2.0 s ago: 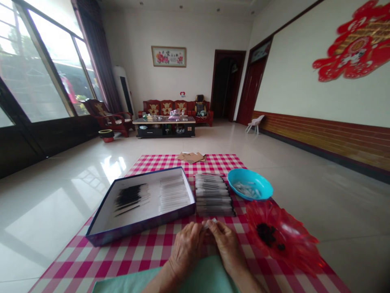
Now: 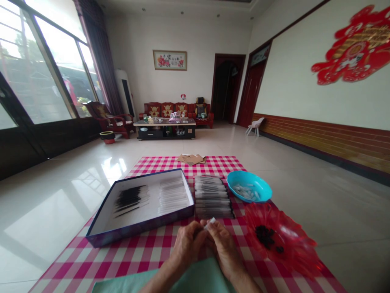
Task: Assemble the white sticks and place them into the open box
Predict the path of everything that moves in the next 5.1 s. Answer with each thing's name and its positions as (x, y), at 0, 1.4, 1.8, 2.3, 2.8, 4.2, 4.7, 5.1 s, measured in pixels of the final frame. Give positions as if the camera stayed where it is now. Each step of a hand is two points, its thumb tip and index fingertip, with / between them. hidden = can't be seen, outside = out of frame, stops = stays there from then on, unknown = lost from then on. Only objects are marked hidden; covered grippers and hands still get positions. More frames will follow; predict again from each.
translucent white pen barrel: (205, 227) (204, 228) (190, 214) (175, 180) (180, 184) hidden hidden hidden
small white pen cap: (213, 221) (210, 225) (210, 226) (209, 227) (208, 228) hidden hidden hidden
left hand: (208, 231)/(205, 236) (208, 228)/(210, 239) (186, 216)/(190, 220) (177, 182)/(178, 184) (178, 182)/(179, 183) (194, 222)/(200, 216) (192, 219)/(198, 214) (193, 218)/(199, 216)
right hand: (210, 224)/(205, 222) (221, 208)/(216, 209) (219, 220)/(213, 218) unknown

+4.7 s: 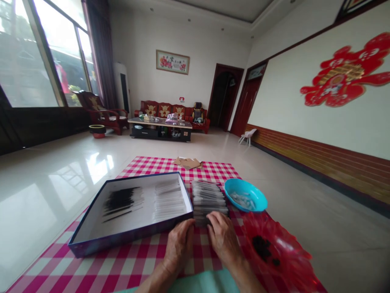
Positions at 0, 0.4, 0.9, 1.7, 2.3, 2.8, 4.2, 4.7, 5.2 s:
translucent white pen barrel: hidden (203, 230) (201, 230) (206, 231) (200, 230) (199, 238) (186, 243) stops
left hand: (190, 227)/(197, 222) (191, 227)/(198, 225) (196, 234)/(201, 223) (197, 235)/(200, 233) (196, 236)/(200, 231) (201, 242)/(205, 237) (203, 242)/(202, 248) (200, 241)/(201, 243) (200, 241)/(200, 244)
right hand: (212, 224)/(205, 217) (214, 231)/(208, 228) (212, 238)/(205, 229) (218, 232)/(214, 223) (209, 239)/(203, 239) (215, 233)/(211, 240) (212, 236)/(208, 244) (210, 236)/(206, 239) (210, 236)/(206, 239)

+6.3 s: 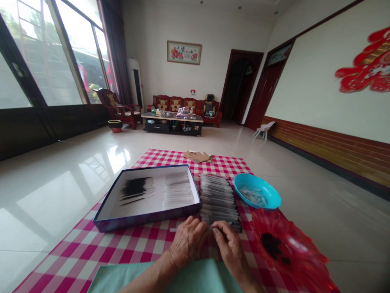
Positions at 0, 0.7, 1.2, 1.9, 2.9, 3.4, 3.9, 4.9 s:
translucent white pen barrel: (191, 229) (190, 230) (188, 233) (191, 232) (177, 231) (177, 230) (121, 194) (121, 195)
left hand: (207, 231)/(206, 234) (206, 231)/(205, 235) (205, 229)/(206, 232) (206, 232)/(208, 232) (201, 233)/(210, 224) (209, 232)/(206, 238) (149, 192)/(147, 196) (154, 191)/(155, 191)
right hand: (216, 228)/(212, 229) (214, 228)/(212, 222) (230, 222)/(227, 218) (217, 230)/(211, 226) (248, 220)/(244, 220) (227, 225)/(223, 220) (201, 249)/(196, 249) (231, 275)/(223, 259)

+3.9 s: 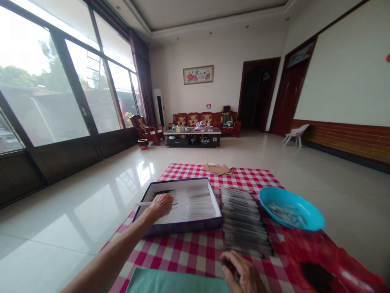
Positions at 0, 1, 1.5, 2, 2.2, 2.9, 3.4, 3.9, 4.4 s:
translucent white pen barrel: (150, 203) (151, 204) (205, 254) (225, 250) (233, 244) (234, 241) (232, 244) (234, 250) (232, 240)
small white pen cap: hidden hidden hidden hidden hidden (245, 242) (242, 245) (239, 248) (242, 238)
left hand: (172, 203)/(171, 207) (177, 202)/(178, 202) (238, 278)/(245, 277) outside (239, 287)/(253, 279) (229, 247)/(234, 239) (230, 247)/(229, 255) (236, 249)/(230, 260) (228, 246)/(231, 252)
right hand: (225, 266)/(220, 266) outside/(250, 281) outside (234, 248)/(226, 253) (236, 246)/(232, 241) (239, 240)/(235, 243) (239, 240)/(239, 250) (243, 243)/(239, 244) (239, 240)/(234, 238)

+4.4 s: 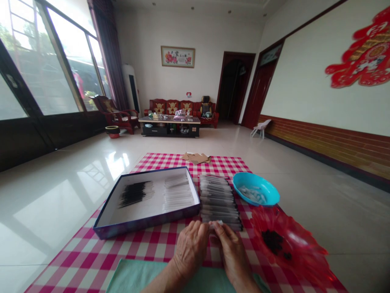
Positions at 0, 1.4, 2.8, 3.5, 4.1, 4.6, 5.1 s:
translucent white pen barrel: (209, 225) (207, 225) (204, 224) (179, 183) (178, 182) (180, 179) hidden
small white pen cap: (219, 222) (233, 218) hidden hidden hidden hidden hidden
left hand: (206, 231)/(208, 236) (209, 223)/(205, 234) (204, 227)/(205, 228) (178, 183)/(180, 182) (178, 184)/(177, 182) (176, 183)/(179, 180) (206, 224)/(209, 225)
right hand: (216, 224)/(211, 223) (231, 219)/(226, 216) (222, 216)/(219, 212) (213, 233)/(206, 230) (212, 234)/(204, 232) (211, 233)/(205, 232) (222, 232)/(215, 228)

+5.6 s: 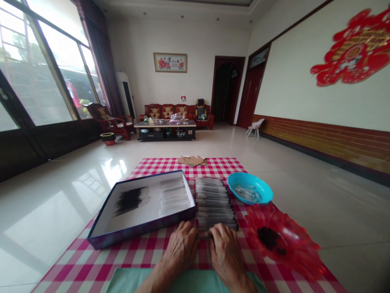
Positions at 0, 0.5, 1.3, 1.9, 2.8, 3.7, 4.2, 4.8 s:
translucent white pen barrel: (204, 234) (203, 224) (208, 224) (186, 236) stops
left hand: (196, 238)/(197, 242) (198, 223)/(194, 221) (194, 228)/(198, 226) (202, 236)/(206, 236) (199, 234)/(202, 237) stops
right hand: (215, 238)/(209, 236) (213, 230)/(212, 219) (228, 221)/(225, 216) (208, 229)/(207, 232) (208, 230)/(206, 226) (208, 230)/(204, 226) (208, 231)/(206, 224) (208, 227)/(207, 221)

